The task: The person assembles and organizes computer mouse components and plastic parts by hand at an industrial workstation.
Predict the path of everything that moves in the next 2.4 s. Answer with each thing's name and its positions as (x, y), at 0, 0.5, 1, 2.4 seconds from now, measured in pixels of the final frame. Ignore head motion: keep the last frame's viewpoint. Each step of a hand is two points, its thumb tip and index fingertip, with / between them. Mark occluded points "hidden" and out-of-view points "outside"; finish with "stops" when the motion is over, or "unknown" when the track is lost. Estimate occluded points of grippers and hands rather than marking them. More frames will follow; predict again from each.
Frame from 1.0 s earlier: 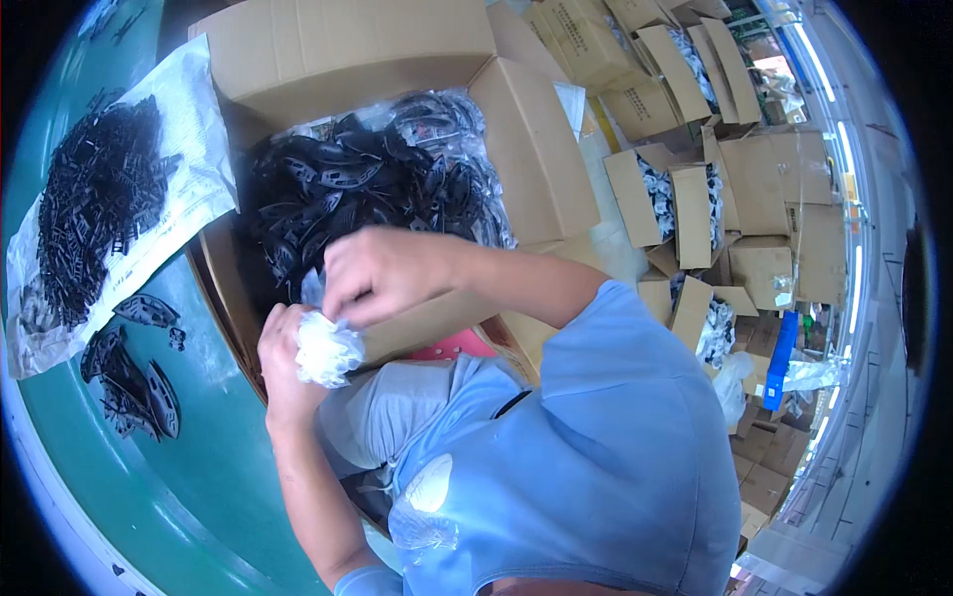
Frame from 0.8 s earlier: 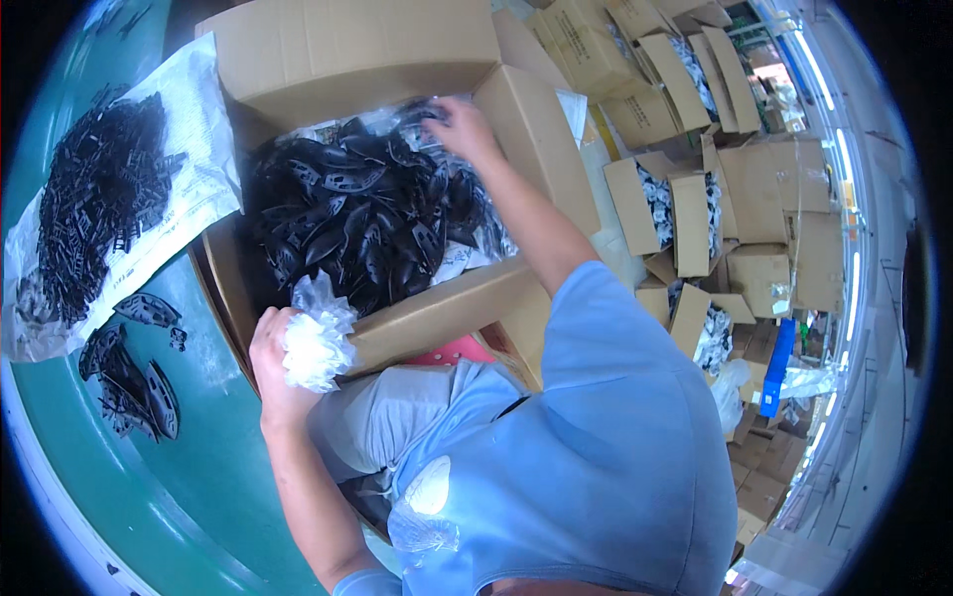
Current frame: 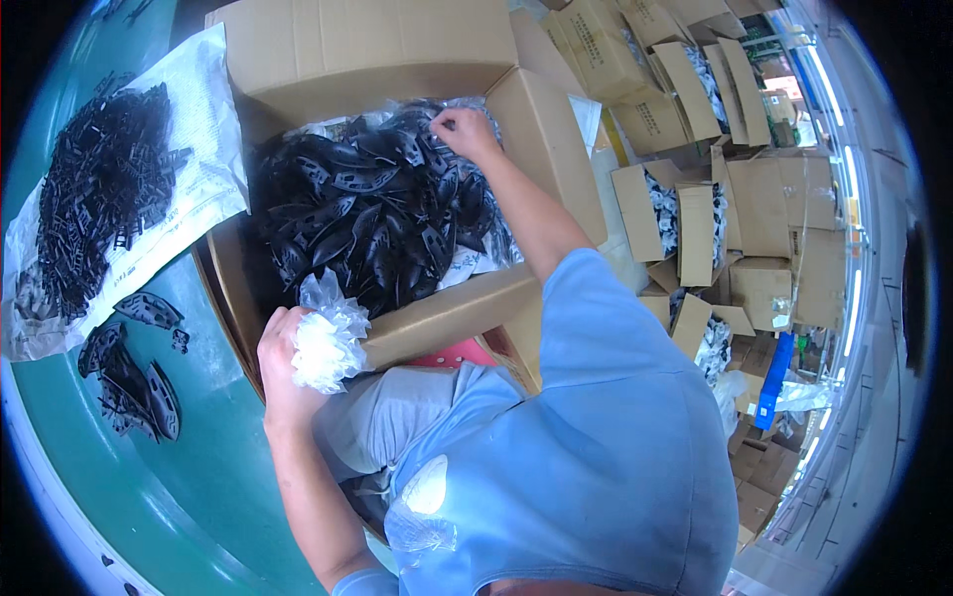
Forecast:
small clear plastic bag: (424, 125) (418, 124) (331, 144) (314, 292)
left hand: (339, 336)/(323, 330) (337, 336)/(323, 329) (339, 328)/(322, 314) (344, 324)/(311, 301)
right hand: (431, 127)/(434, 123) (431, 115)/(430, 107) (380, 183)/(368, 176) (347, 321)/(338, 314)

